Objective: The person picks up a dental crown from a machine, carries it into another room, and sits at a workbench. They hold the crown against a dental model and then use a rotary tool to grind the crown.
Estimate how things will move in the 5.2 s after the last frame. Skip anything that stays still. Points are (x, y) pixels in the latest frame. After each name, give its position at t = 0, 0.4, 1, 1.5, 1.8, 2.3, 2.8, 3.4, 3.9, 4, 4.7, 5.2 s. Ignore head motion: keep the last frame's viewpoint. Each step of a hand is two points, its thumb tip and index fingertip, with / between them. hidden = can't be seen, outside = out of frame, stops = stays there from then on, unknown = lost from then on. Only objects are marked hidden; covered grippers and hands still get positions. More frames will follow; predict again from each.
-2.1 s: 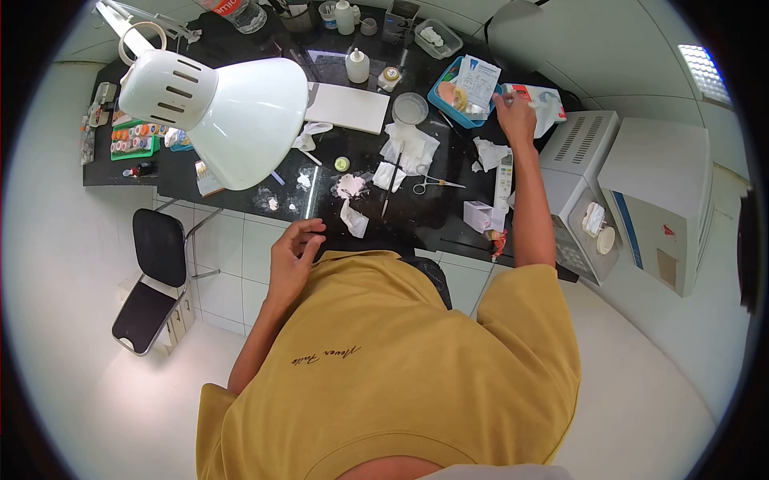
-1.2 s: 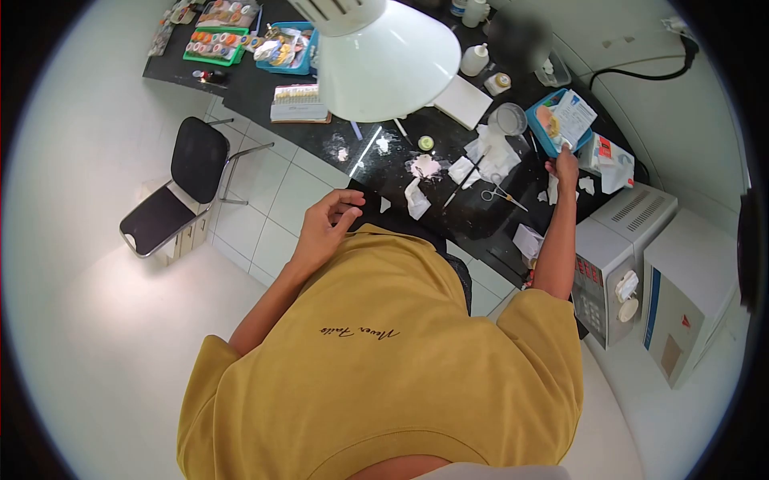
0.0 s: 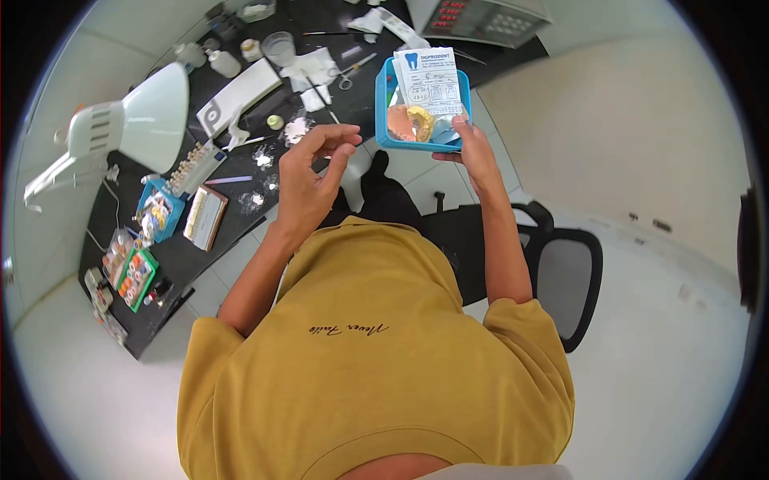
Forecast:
blue plastic basket with paper slip: (423, 104) (533, 147) (607, 198) (611, 250) (607, 261) (613, 262) (639, 263) (631, 209) (629, 182) (626, 171) (633, 133) (635, 76)
cream door: (601, 138) (601, 138) (601, 138) (651, 117) (676, 127) (696, 129) (666, 148) (409, 268) (481, 274) (480, 259) (486, 242) (579, 184)
yellow dental model: (419, 122) (521, 158) (599, 200) (605, 249) (601, 257) (607, 259) (632, 270) (628, 213) (627, 185) (624, 173) (632, 137) (636, 80)
left hand: (348, 143)/(354, 128) (481, 122)/(486, 116) (639, 171)/(640, 170) (648, 245)/(651, 246) (647, 236)/(652, 237) (637, 234)/(645, 233) (642, 269)/(644, 267) (493, 242)/(485, 236) (509, 232)/(499, 235) (504, 229)/(494, 232) (508, 225)/(506, 230) (551, 136)/(546, 132)
right hand: (459, 111)/(443, 115) (549, 167)/(528, 161) (608, 218)/(596, 208) (607, 267)/(599, 255) (601, 275)/(593, 263) (609, 279)/(599, 266) (640, 280)/(630, 273) (633, 217)/(625, 210) (630, 187)/(623, 182) (628, 176)/(621, 171) (638, 138)/(629, 134) (641, 78)/(632, 78)

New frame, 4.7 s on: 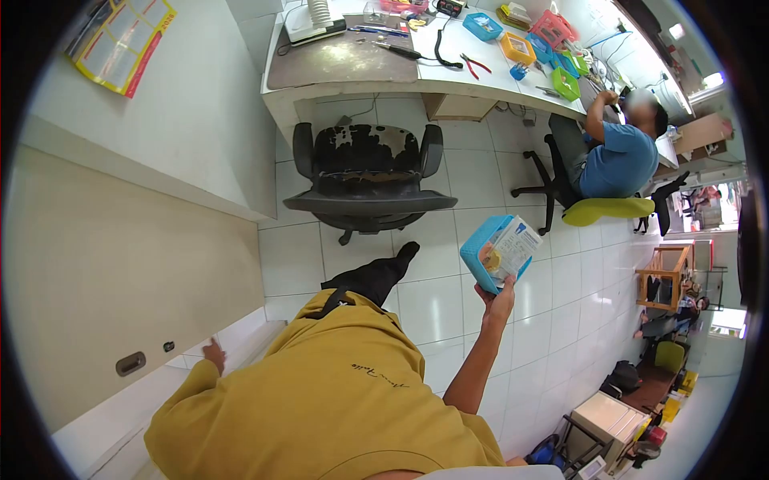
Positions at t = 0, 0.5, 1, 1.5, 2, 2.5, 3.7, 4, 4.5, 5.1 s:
blue plastic basket with paper slip: (499, 252) (543, 149) (482, 51) (460, 39) stops
cream door: (138, 282) (181, 213) (181, 213) (181, 213) (181, 213) (181, 213) hidden hidden hidden hidden
black office chair with worn seat: (368, 178) (378, 171) (401, 139) (404, 129) (380, 162) (350, 146) (439, 188) (385, 170) (365, 154) (365, 154)
yellow dental model: (491, 258) (541, 155) (480, 54) (458, 43) (463, 39) stops
left hand: (215, 324)/(216, 332) (311, 213)/(321, 217) (366, 191)/(340, 208) (382, 193)/(361, 208) (350, 233)/(331, 242) (334, 171)/(308, 156) (314, 156)/(308, 153) (316, 155)/(311, 153) (362, 73)/(369, 70) (367, 40)/(371, 39)
right hand: (514, 271)/(499, 267) (560, 160)/(544, 169) (496, 53)/(493, 65) (473, 43)/(472, 54) (524, 109)/(520, 108) (484, 201)/(483, 206) (457, 190)/(452, 200) (459, 183)/(454, 196) (476, 41)/(478, 39) (467, 33)/(468, 32)

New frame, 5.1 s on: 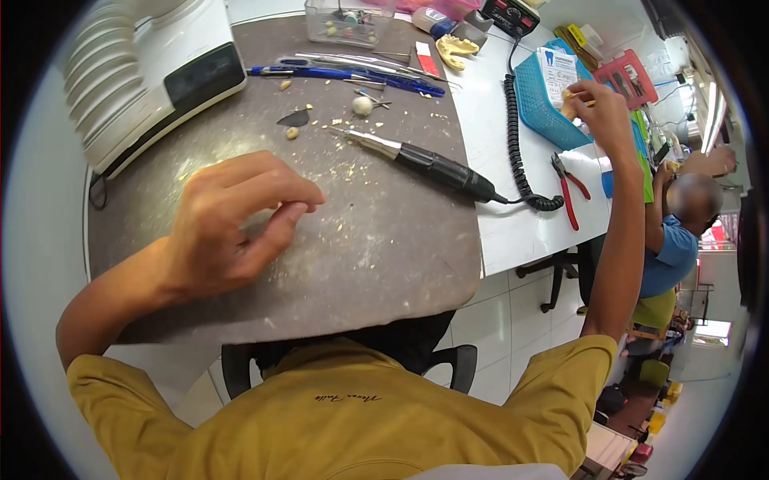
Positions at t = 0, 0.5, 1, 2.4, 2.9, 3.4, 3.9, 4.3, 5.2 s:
yellow dental model: (571, 106) (368, 85) (300, 115) (308, 129) (309, 126) (302, 126) (307, 164) (322, 165) (322, 165)
small ivory dental crown: hidden (388, 108) (290, 128) (294, 134) (292, 129) (288, 128) (254, 109) (242, 124) (221, 150)
black rotary handpiece: (435, 168) (435, 168) (435, 168) (435, 168) (435, 168) (435, 168) (435, 168) (424, 144) (522, 154)
thin metal bur: (338, 130) (338, 130) (338, 130) (338, 130) (338, 130) (338, 130) (338, 130) (349, 115) (518, 35)
left hand: (290, 202)/(310, 196) (276, 165)/(275, 100) (270, 111)/(282, 84) (274, 126)/(280, 93) (274, 123)/(280, 95) (271, 118)/(272, 97) (242, 100)/(250, 90) (215, 157)/(223, 143) (506, 242)/(507, 188)
right hand: (574, 95)/(573, 88) (388, 67)/(379, 59) (297, 175)/(325, 102) (290, 181)/(322, 114) (296, 175)/(320, 108) (283, 165)/(309, 110) (314, 197)/(341, 148) (412, 145)/(416, 116) (534, 123)/(478, 91)

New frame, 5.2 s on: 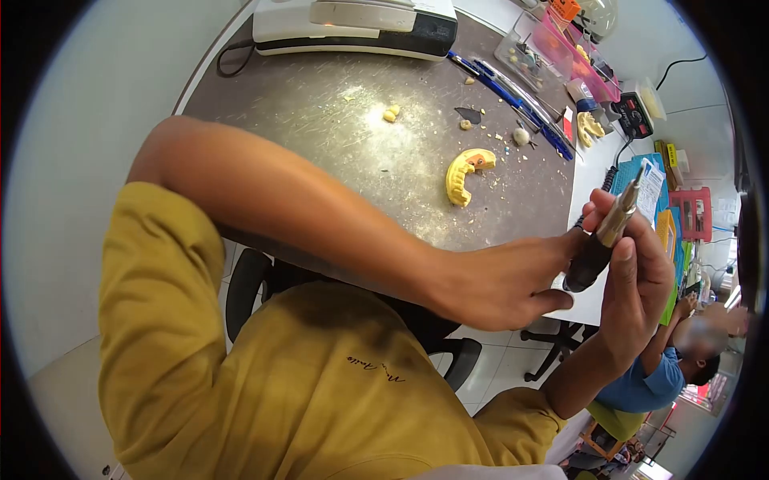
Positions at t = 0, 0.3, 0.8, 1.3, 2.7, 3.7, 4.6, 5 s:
black rotary handpiece: (601, 242) (571, 234) (570, 227) (567, 229) (572, 221) (568, 245) (565, 237) (565, 234)
thin metal bur: (640, 173) (597, 167) (589, 169) (574, 160) (577, 168) (532, 161) stops
teal grinding wheel bit: hidden hidden hidden (532, 56) (532, 56) (532, 56) (598, 76) (609, 98)
left hand: (567, 294)/(582, 259) (559, 280)/(556, 261) (563, 279)/(557, 257) (570, 275)/(559, 262) (572, 274)/(564, 262) (569, 274)/(560, 260) (566, 276)/(558, 264) (566, 278)/(557, 268)
right hand: (623, 237)/(602, 197) (571, 238)/(566, 207) (563, 238)/(580, 214) (571, 227)/(568, 204) (573, 239)/(567, 200) (560, 53)/(553, 46) (601, 86)/(591, 72) (610, 111)/(604, 94)

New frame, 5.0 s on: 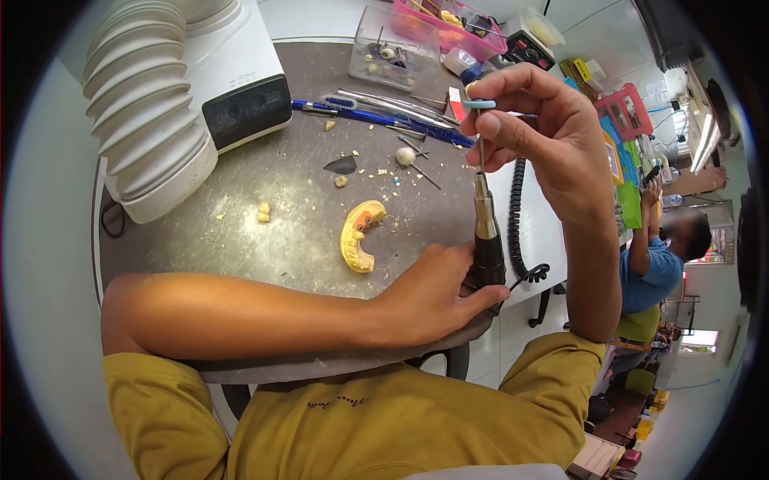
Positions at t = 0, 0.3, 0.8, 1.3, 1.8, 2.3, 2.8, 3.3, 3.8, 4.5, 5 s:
black rotary handpiece: (487, 242) (489, 241) (489, 238) (489, 238) (486, 239) (483, 222) (485, 234) (484, 234) (484, 233) (574, 248) (462, 114)
teal grinding wheel bit: (478, 107) (474, 108) (475, 133) (468, 118) (463, 121) (461, 126) (467, 155) (460, 149) (469, 135) (675, 149) (421, 31)
left hand: (500, 290)/(490, 278) (501, 290)/(491, 276) (500, 283)/(490, 266) (502, 286)/(494, 271) (512, 288)/(503, 271) (506, 285)/(494, 267) (505, 283)/(493, 269) (502, 282)/(491, 269) (502, 281)/(492, 267) (269, 262)/(278, 236) (265, 227)/(271, 210)
right hand: (485, 120)/(473, 93) (481, 123)/(471, 96) (612, 236)/(569, 130) (578, 456)/(588, 436) (562, 422)/(566, 412) (490, 221)/(505, 183) (490, 129)/(462, 124) (479, 137)/(465, 123) (480, 240)/(498, 223) (616, 222)/(567, 203) (426, 110)/(432, 92)

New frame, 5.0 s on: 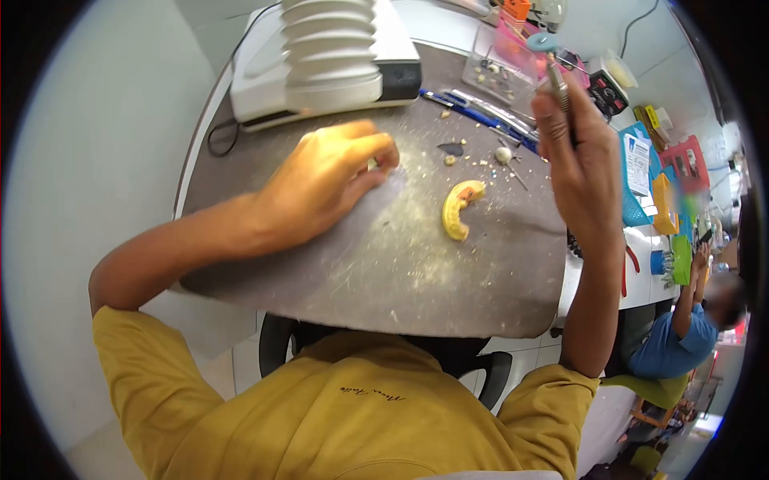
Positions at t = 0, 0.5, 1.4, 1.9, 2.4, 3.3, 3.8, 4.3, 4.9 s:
small ivory dental crown: (374, 163) (441, 161) (422, 123) (425, 131) (427, 142) (433, 149) stops
black rotary handpiece: (561, 108) (551, 127) (615, 96) (645, 97) (491, 133) (489, 162) stops
teal grinding wheel bit: (542, 43) (532, 92) (607, 42) (629, 29) (466, 115) (460, 151) stops
left hand: (382, 173)/(392, 159) (446, 168)/(455, 153) (414, 120)/(432, 113) (420, 131)/(433, 117) (419, 140)/(436, 135) (422, 149)/(438, 144) stops
right hand: (539, 98)/(540, 91) (533, 112)/(551, 140) (612, 89)/(619, 89) (614, 49)/(624, 68) (443, 156)/(487, 139) (439, 191)/(485, 158) (435, 185)/(492, 166) stops

